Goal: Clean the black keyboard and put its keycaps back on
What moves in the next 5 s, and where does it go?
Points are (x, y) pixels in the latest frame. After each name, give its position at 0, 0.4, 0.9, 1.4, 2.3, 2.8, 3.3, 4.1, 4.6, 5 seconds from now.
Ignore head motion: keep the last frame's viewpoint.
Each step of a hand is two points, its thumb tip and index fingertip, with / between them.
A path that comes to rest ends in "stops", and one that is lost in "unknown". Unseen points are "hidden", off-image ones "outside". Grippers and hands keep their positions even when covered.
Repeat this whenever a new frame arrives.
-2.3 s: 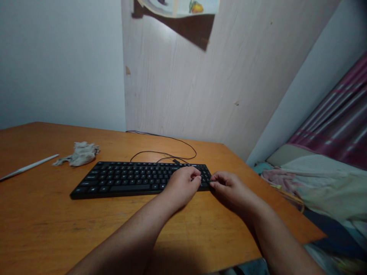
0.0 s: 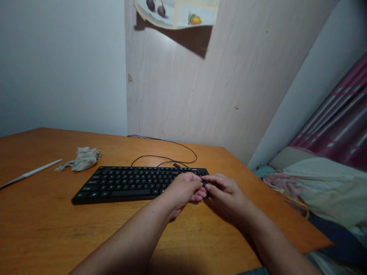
black keycap: (204, 183) (205, 183) (204, 185) (203, 185) (211, 187) (210, 187) (211, 188) hidden hidden hidden
left hand: (203, 188)/(203, 186) (205, 186)/(202, 184) (204, 186)/(202, 184) (204, 187)/(202, 186) (198, 177)/(198, 176) (198, 177)/(198, 177) (198, 177)/(198, 178) (197, 178)/(198, 179) (193, 172)/(193, 172) (191, 170)/(190, 169)
right hand: (207, 186)/(201, 181) (206, 187)/(205, 182) (206, 188)/(202, 186) (207, 188)/(205, 187) (215, 191)/(212, 190) (215, 191)/(211, 190) (216, 191)/(212, 193) (214, 197)/(212, 195) (223, 185)/(216, 183) (218, 192)/(213, 193)

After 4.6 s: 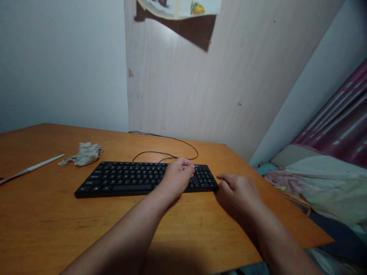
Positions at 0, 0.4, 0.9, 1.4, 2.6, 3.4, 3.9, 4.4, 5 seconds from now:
black keyboard: (148, 178) (148, 178) (148, 178) (148, 178) (148, 178) (148, 178) (157, 187) (157, 184) (165, 193)
left hand: (194, 168)/(194, 168) (192, 166)/(191, 165) (190, 166)/(190, 164) (189, 164)/(189, 163) (178, 153)/(176, 162) (108, 145)/(110, 154) (93, 148)/(106, 156) (96, 148)/(109, 158) (103, 155)/(114, 166)
right hand: (224, 182)/(217, 180) (219, 188)/(214, 189) (219, 187)/(214, 189) (219, 186)/(214, 188) (214, 170)/(214, 180) (215, 169)/(212, 179) (213, 170)/(210, 176) (212, 172)/(210, 179) (219, 169)/(219, 184)

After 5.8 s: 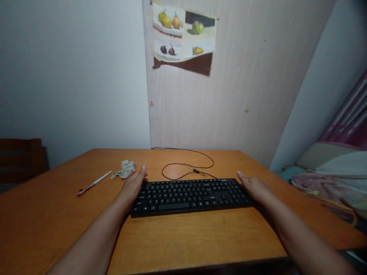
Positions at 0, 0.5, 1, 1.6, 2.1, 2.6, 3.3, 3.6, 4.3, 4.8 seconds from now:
black keyboard: (194, 196) (186, 197) stops
crumpled white cloth: (126, 170) (126, 170) (126, 170) (127, 167) (133, 164) (180, 177) (194, 190) (194, 181) (140, 185) (174, 182)
right hand: (237, 173)/(242, 190) (240, 175)/(242, 182) (243, 174)/(244, 181) (243, 173)/(243, 180) (245, 171)/(245, 178) (225, 172)/(219, 156) (203, 194)/(199, 179) (198, 180)/(196, 178) (146, 187)/(143, 184) (180, 184)/(176, 184)

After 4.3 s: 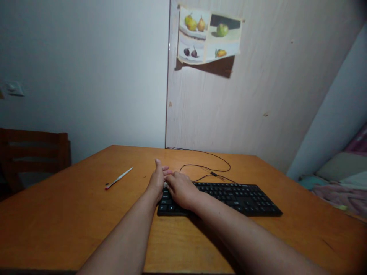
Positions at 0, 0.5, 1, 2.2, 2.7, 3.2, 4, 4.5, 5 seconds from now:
crumpled white cloth: (166, 183) (197, 183) (234, 183) hidden (199, 189) (241, 188) (179, 200) (204, 202) (234, 201)
left hand: (157, 160)/(170, 168) (168, 161)/(174, 171) (169, 162)/(174, 171) (165, 159)/(175, 170) (167, 160)/(175, 171) (167, 160)/(175, 171) (168, 160)/(176, 172) stops
right hand: (169, 185)/(165, 182) (201, 185)/(196, 185) (238, 184)/(232, 184) (171, 191)/(166, 186) (203, 190)/(200, 192) (243, 189)/(239, 189) (184, 201)/(181, 202) (209, 205)/(204, 206) (238, 203)/(232, 202)

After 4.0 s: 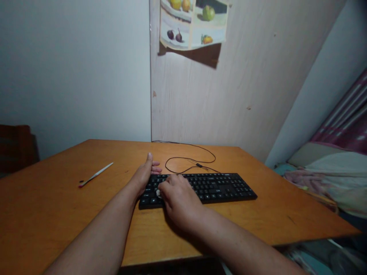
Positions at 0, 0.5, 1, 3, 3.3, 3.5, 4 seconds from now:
crumpled white cloth: (159, 192) (185, 193) (214, 189) hidden hidden (230, 160) (267, 197)
right hand: (166, 193)/(163, 194) (191, 195)/(187, 196) (219, 191)/(214, 191) unknown

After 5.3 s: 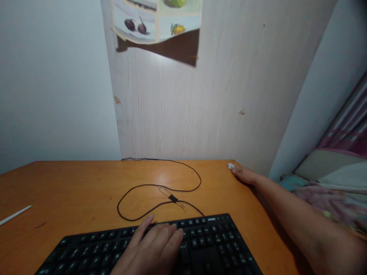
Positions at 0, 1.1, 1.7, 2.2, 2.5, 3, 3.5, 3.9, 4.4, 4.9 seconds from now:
crumpled white cloth: (232, 167) (264, 262) hidden hidden hidden hidden outside stops
black wire keycap puller: (173, 199) (173, 199) (173, 199) (167, 196) (162, 183) (173, 187) (191, 189) (203, 189) (215, 190) (220, 204)
left hand: (182, 265)/(184, 238) (152, 208)/(153, 206) (135, 191)/(139, 197) (133, 190)/(138, 196) (133, 190)/(137, 192) (135, 191)/(138, 189) (137, 193)/(139, 192) (139, 195)/(140, 195) (139, 195)/(141, 196) (129, 189)/(133, 190)
right hand: (230, 171)/(229, 172) outside (179, 196)/(184, 196) (170, 197)/(174, 195) (162, 184)/(166, 185) (177, 187)/(181, 188) (239, 189)/(243, 189) (234, 186)/(237, 187) (216, 189)/(222, 191) (215, 186)/(222, 195)

